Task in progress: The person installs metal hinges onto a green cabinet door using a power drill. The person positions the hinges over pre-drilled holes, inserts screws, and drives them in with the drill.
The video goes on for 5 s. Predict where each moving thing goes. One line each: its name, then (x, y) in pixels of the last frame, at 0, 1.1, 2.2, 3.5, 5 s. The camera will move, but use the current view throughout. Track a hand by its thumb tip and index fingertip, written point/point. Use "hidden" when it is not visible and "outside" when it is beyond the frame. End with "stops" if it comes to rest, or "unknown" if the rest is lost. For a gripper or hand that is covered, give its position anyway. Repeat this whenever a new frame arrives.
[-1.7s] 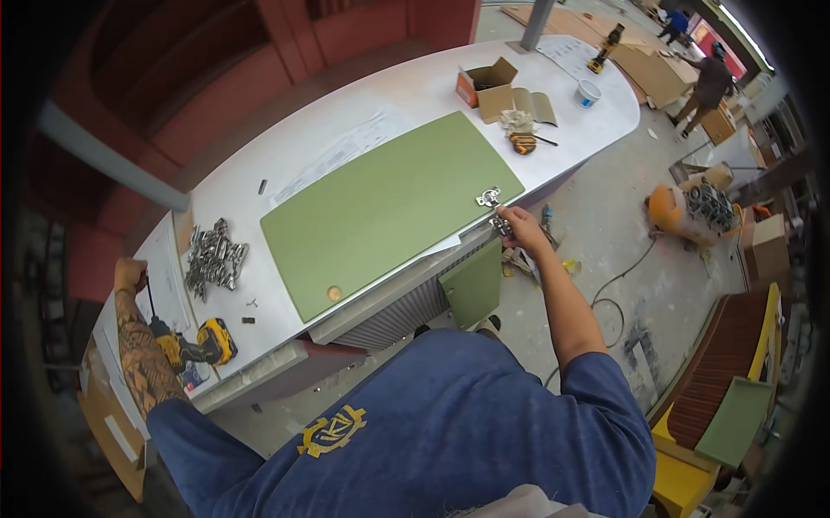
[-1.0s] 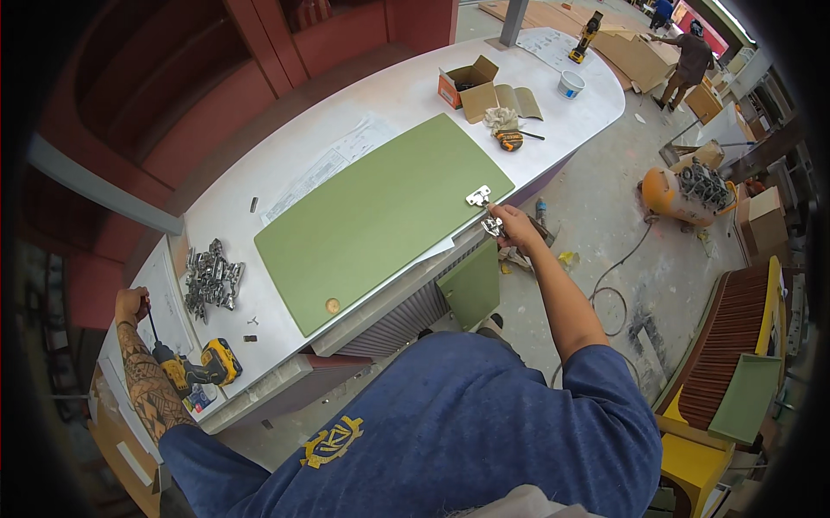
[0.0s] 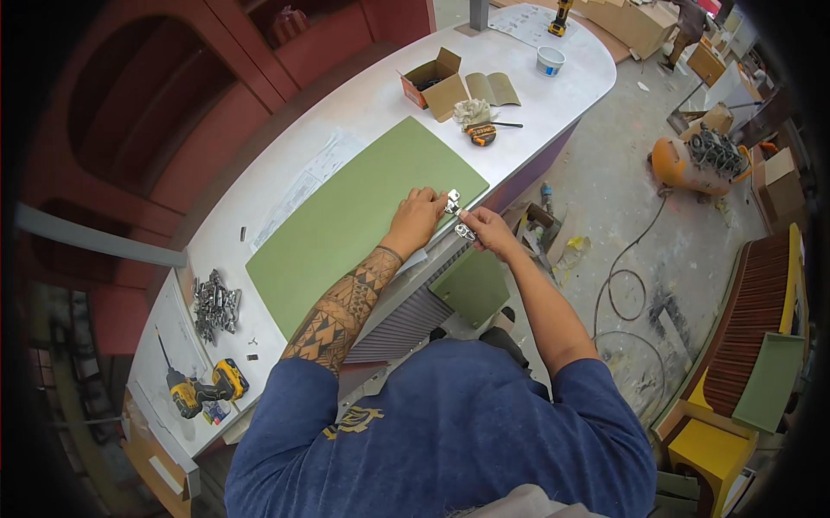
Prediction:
yellow and black cordless drill: (202, 390) (202, 390) (202, 397) (385, 259) (416, 202)
left hand: (440, 208)/(446, 193) (370, 277)/(370, 262) (197, 383)/(188, 380) (410, 284)/(396, 281) (430, 236)/(412, 227)
right hand: (461, 209)/(468, 223) (456, 208)/(466, 218) (471, 208)/(477, 218) (457, 231)/(460, 243) (449, 233)/(457, 246)

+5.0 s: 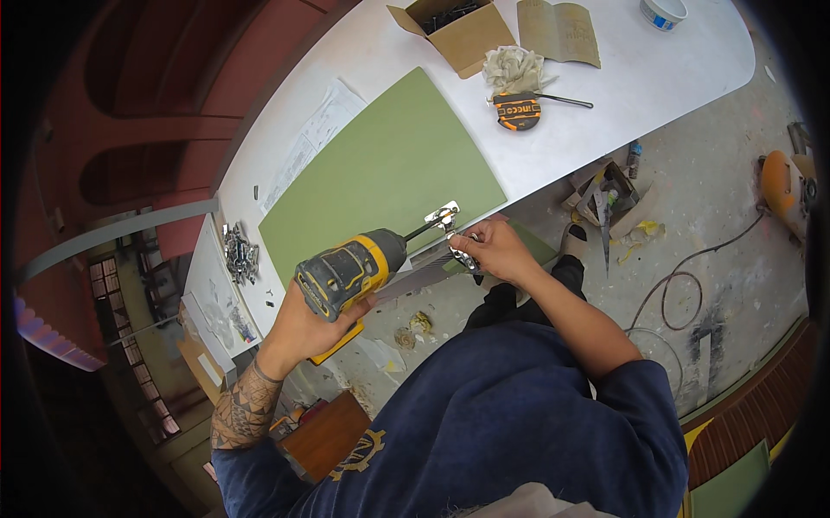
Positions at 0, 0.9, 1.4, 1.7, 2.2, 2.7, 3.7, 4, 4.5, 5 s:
yellow and black cordless drill: (345, 280) (368, 248) (340, 286) (262, 367) (322, 429) (356, 421) (315, 385) (330, 389) (310, 369) (317, 341)
left hand: (374, 300)/(365, 273) (376, 263)/(379, 231) (389, 270)/(384, 241) (354, 327)/(349, 313) (372, 397)/(370, 387) (391, 392)/(390, 384) (375, 338)/(374, 320) (381, 342)/(380, 333) (358, 308)/(358, 294) (348, 269)/(347, 258)
right hand: (451, 238)/(465, 246) (449, 236)/(457, 240) (455, 232)/(466, 236) (473, 274)/(503, 261) (286, 282)/(282, 275) (290, 269)/(292, 266) (406, 234)/(400, 235) (434, 237)/(427, 238) (441, 208)/(434, 207) (438, 202)/(432, 196)

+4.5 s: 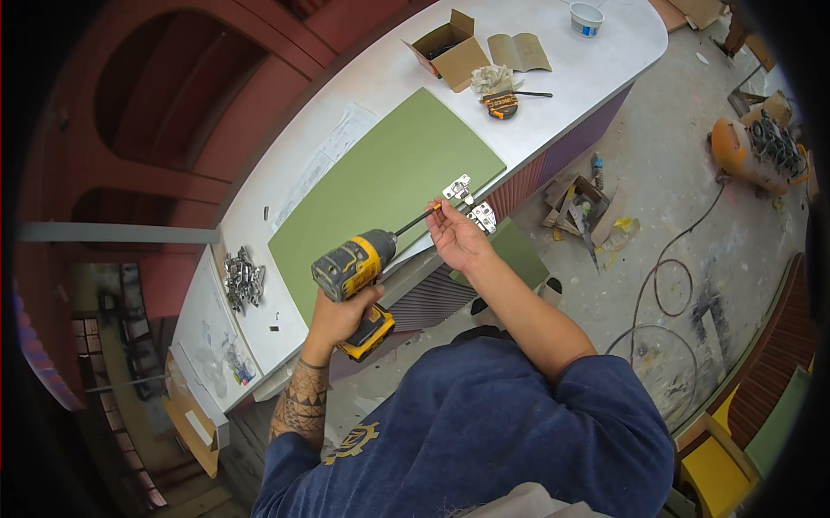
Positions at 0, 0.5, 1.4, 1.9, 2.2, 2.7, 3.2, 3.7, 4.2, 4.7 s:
yellow and black cordless drill: (354, 282) (353, 221) (362, 186) (372, 191) (367, 220) (335, 375) (333, 419) (338, 412) (330, 386) (334, 367)
small metal screw: hidden hidden hidden hidden hidden hidden hidden hidden (320, 294) (351, 272)
left hand: (379, 288)/(377, 276) (374, 232)/(371, 226) (380, 205)/(369, 204) (390, 208)/(378, 209) (388, 233)/(377, 233) (343, 367)/(338, 353) (335, 412)/(333, 401) (339, 407)/(336, 396) (338, 382)/(332, 366) (341, 359)/(338, 340)
right hand: (445, 197)/(438, 198) (441, 195)/(435, 192) (431, 220)/(421, 216) (470, 254)/(456, 257) (483, 266)/(470, 270) (432, 289)/(430, 286) (287, 308)/(282, 300) (297, 286)/(295, 286) (317, 286)/(321, 288) (354, 260)/(351, 264)

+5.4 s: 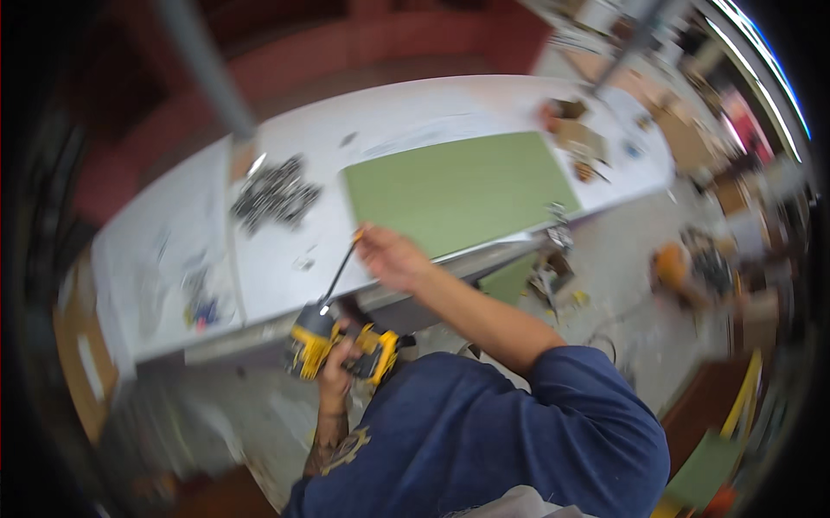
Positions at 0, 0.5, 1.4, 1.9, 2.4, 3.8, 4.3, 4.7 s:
yellow and black cordless drill: (335, 346) (302, 350) (317, 341) (329, 325) (336, 324) (334, 276) (345, 267) (347, 267)
small metal screw: (361, 229) (294, 228) (341, 224) (391, 224) (400, 230) (423, 246) stops
left hand: (345, 340)/(342, 323) (311, 342)/(306, 326) (327, 335)/(324, 318) (345, 325)/(344, 308) (352, 325)/(353, 309) (354, 296)/(347, 284) (363, 289)/(357, 276) (365, 289)/(359, 275)
right hand: (369, 221)/(362, 225) (327, 210)/(321, 193) (443, 255)/(434, 264) (427, 265)/(427, 277) (424, 265)/(426, 280) stops

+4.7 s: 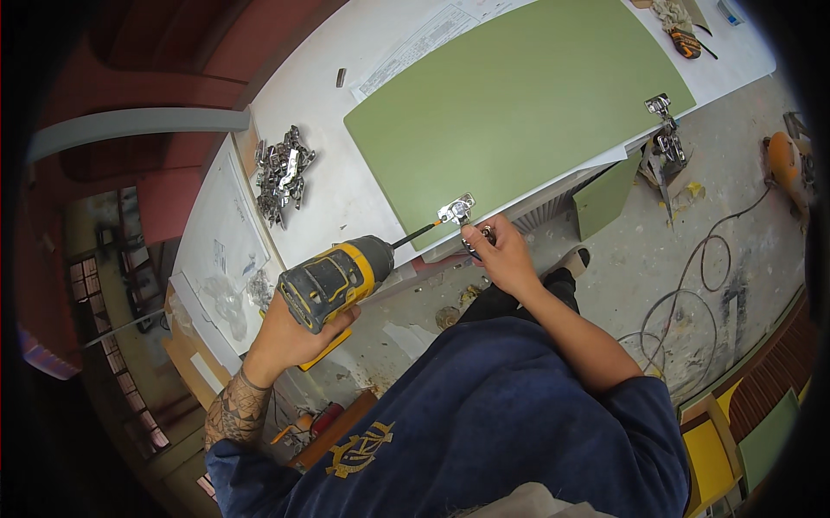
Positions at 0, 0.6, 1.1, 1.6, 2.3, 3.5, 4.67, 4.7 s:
yellow and black cordless drill: (331, 289) (332, 288) (333, 285) (348, 266) (345, 280) (352, 352) (379, 320) (376, 319)
left hand: (356, 311)/(352, 287) (356, 311)/(351, 286) (356, 303)/(353, 275) (362, 287)/(367, 257) (366, 303)/(360, 273) (363, 345)/(355, 327) (404, 330)/(400, 322) (402, 329)/(398, 319)
right hand: (466, 225)/(476, 232) (466, 227)/(477, 233) (466, 225)/(477, 232) (466, 223)/(476, 229) (473, 226)/(489, 230) (373, 220)/(376, 207) (478, 203)/(465, 205) (476, 202)/(463, 205)

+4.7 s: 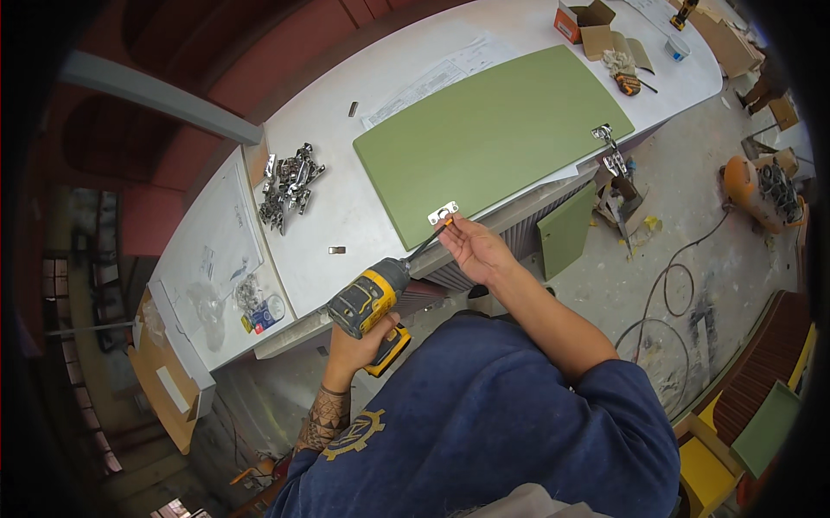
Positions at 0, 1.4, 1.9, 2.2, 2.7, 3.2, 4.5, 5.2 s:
yellow and black cordless drill: (370, 307) (365, 234) (388, 194) (388, 191) (386, 202) (265, 245) (268, 281) (268, 281)
green cabinet door: (493, 137) (493, 137) (493, 137) (493, 137) (493, 137) (493, 137) (491, 128) (577, 181)
metal cabinet hinge: (611, 148) (611, 148) (611, 148) (611, 148) (611, 148) (611, 148) (623, 126) (645, 280)
metal cabinet hinge: (446, 216) (446, 216) (446, 216) (446, 216) (446, 216) (446, 216) (454, 215) (523, 291)
left hand: (394, 315)/(389, 309) (380, 252)/(377, 238) (397, 220)/(385, 215) (398, 218)/(388, 209) (398, 225)/(389, 220) (290, 235)/(285, 221) (375, 173)/(404, 168) (498, 211)/(503, 200)
right hand: (457, 212)/(447, 214) (443, 212)/(435, 211) (457, 233)/(446, 230) (491, 235)/(481, 231) (498, 234)/(490, 231) (488, 232)/(485, 231) (447, 193)/(446, 208) (514, 299)/(510, 284)

